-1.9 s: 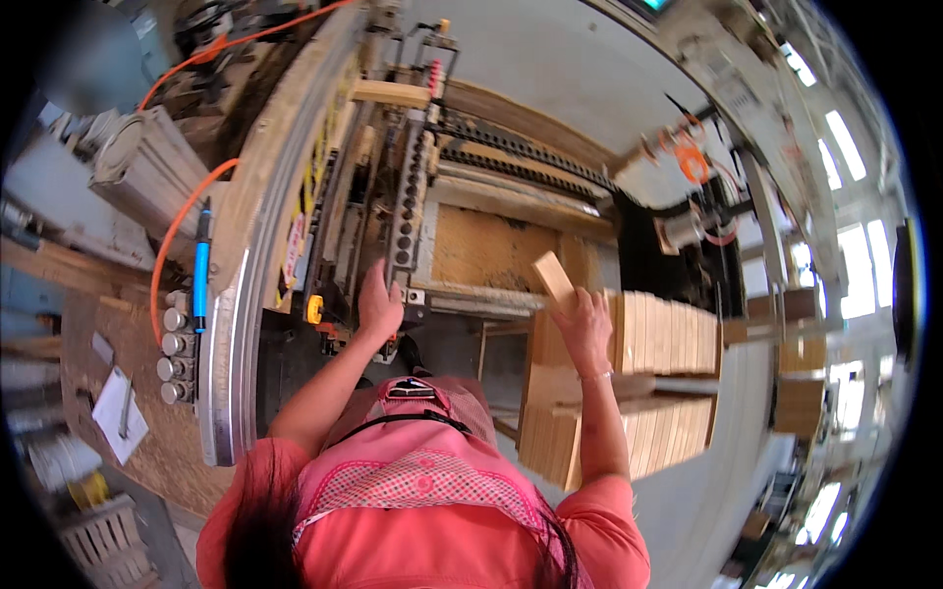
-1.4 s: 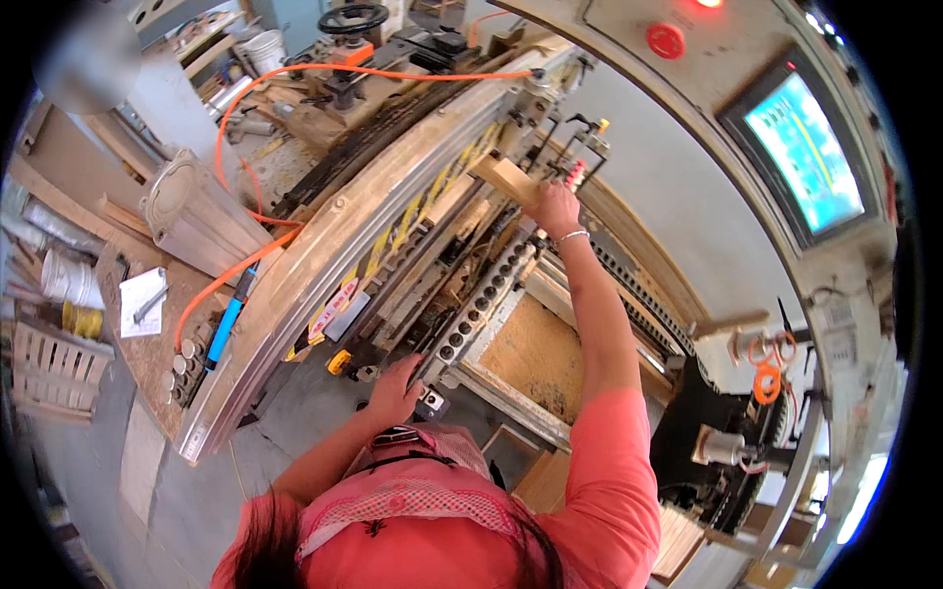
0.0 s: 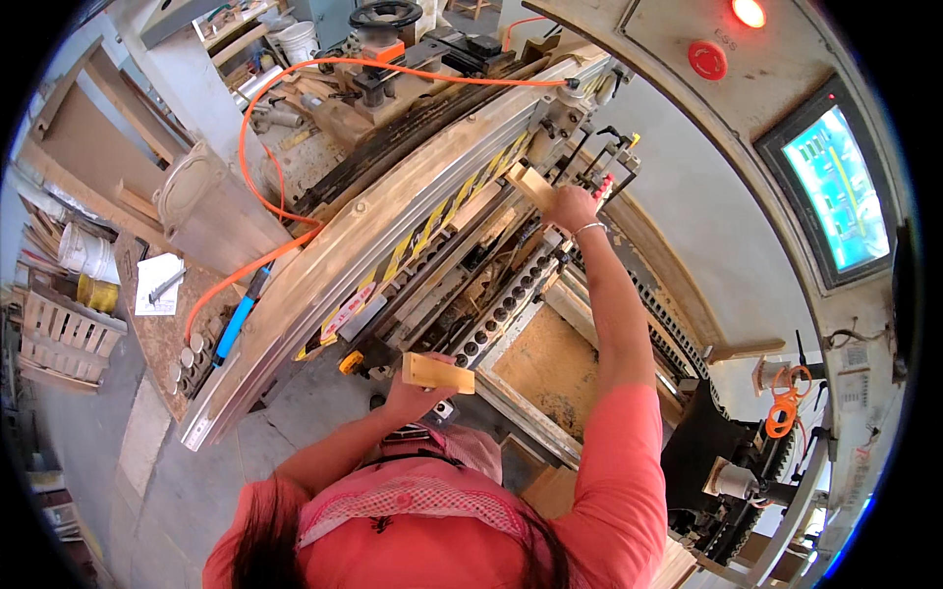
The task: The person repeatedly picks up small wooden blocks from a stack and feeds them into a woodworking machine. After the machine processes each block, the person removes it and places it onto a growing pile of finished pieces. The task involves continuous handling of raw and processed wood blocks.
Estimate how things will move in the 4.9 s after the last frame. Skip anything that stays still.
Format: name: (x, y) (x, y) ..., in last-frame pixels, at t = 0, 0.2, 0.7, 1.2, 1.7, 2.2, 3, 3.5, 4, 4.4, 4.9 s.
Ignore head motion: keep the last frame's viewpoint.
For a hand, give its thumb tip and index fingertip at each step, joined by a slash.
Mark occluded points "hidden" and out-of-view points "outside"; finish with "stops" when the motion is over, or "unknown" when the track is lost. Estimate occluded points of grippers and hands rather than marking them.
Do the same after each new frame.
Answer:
small wooden block: (438, 374) (436, 377) (435, 378) (434, 377) (438, 376) (435, 377) (435, 376) (437, 378) (438, 376) (418, 378) (327, 394)
left hand: (453, 389)/(449, 363) (452, 391)/(448, 365) (449, 396)/(450, 367) (447, 393)/(445, 366) (453, 393)/(451, 366) (446, 396)/(446, 367) (447, 394)/(447, 364) (449, 396)/(448, 365) (453, 394)/(450, 365) (432, 388)/(427, 362) (288, 388)/(296, 380)
right hand: (543, 221)/(560, 206) (533, 217)/(549, 204) (539, 213)/(553, 205) (528, 211)/(546, 199) (534, 212)/(552, 202) (528, 208)/(546, 202) (521, 204)/(542, 191) (524, 204)/(542, 198) (524, 204)/(542, 198) (525, 200)/(545, 197) (530, 197)/(553, 188)

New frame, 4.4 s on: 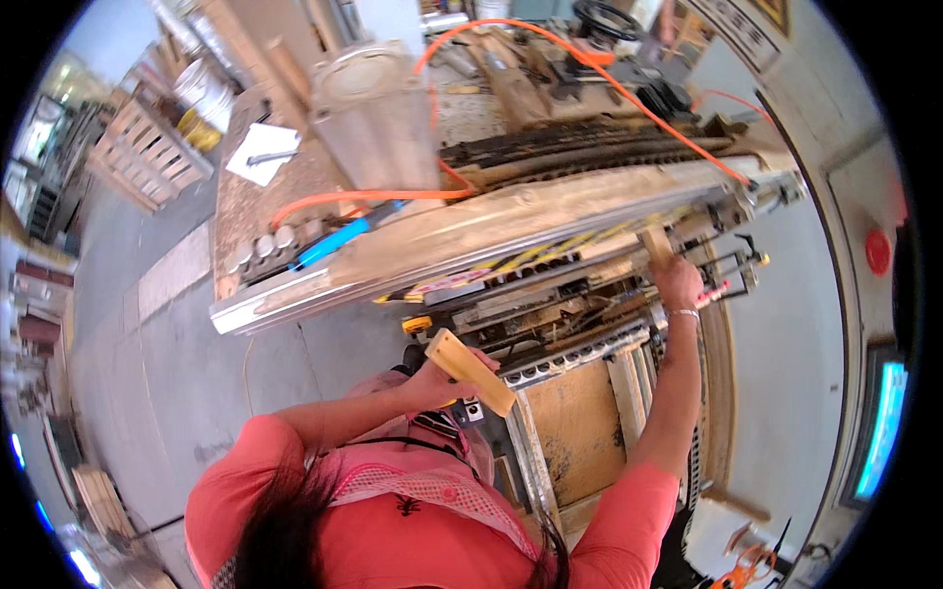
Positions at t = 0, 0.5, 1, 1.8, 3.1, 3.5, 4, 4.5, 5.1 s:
small wooden block: (470, 371) (374, 334) (358, 247) (371, 245) hidden hidden hidden hidden hidden
small wooden block: (659, 247) (670, 255) (649, 319) (590, 440) (657, 253) (647, 255) stops
left hand: (480, 389)/(490, 363) (342, 309)/(353, 306) (354, 247)/(355, 235) (362, 240)/(361, 235) (482, 385)/(497, 363) stops
right hand: (652, 264)/(670, 271) (657, 264)/(680, 267) (628, 377)/(644, 365) (582, 474)/(598, 472) (656, 278)/(671, 274) (647, 281)/(664, 282) (646, 278)/(663, 278) stops

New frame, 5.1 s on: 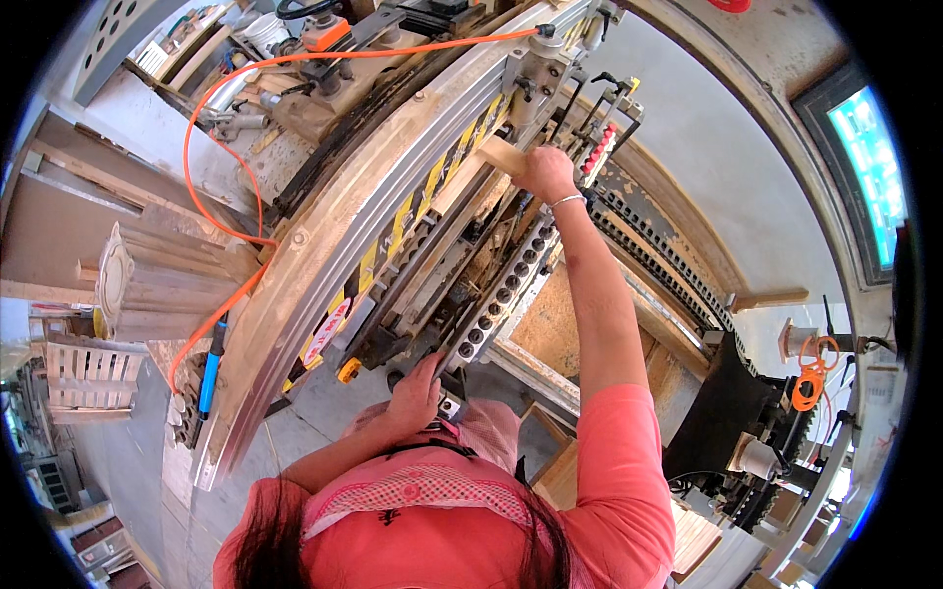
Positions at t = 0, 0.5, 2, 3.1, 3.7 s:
small wooden block: (505, 156) (502, 157) (533, 184) stops
small wooden block: hidden hidden (514, 588) (527, 586) (589, 393)
left hand: (438, 383)/(438, 355) (435, 385)/(435, 355) (440, 359)/(446, 327) (441, 350)/(447, 317) (448, 369)/(453, 336)
right hand: (516, 180)/(531, 168) (514, 180)/(530, 170) (477, 514)/(484, 517) (508, 585)/outside (600, 416)/(619, 399)

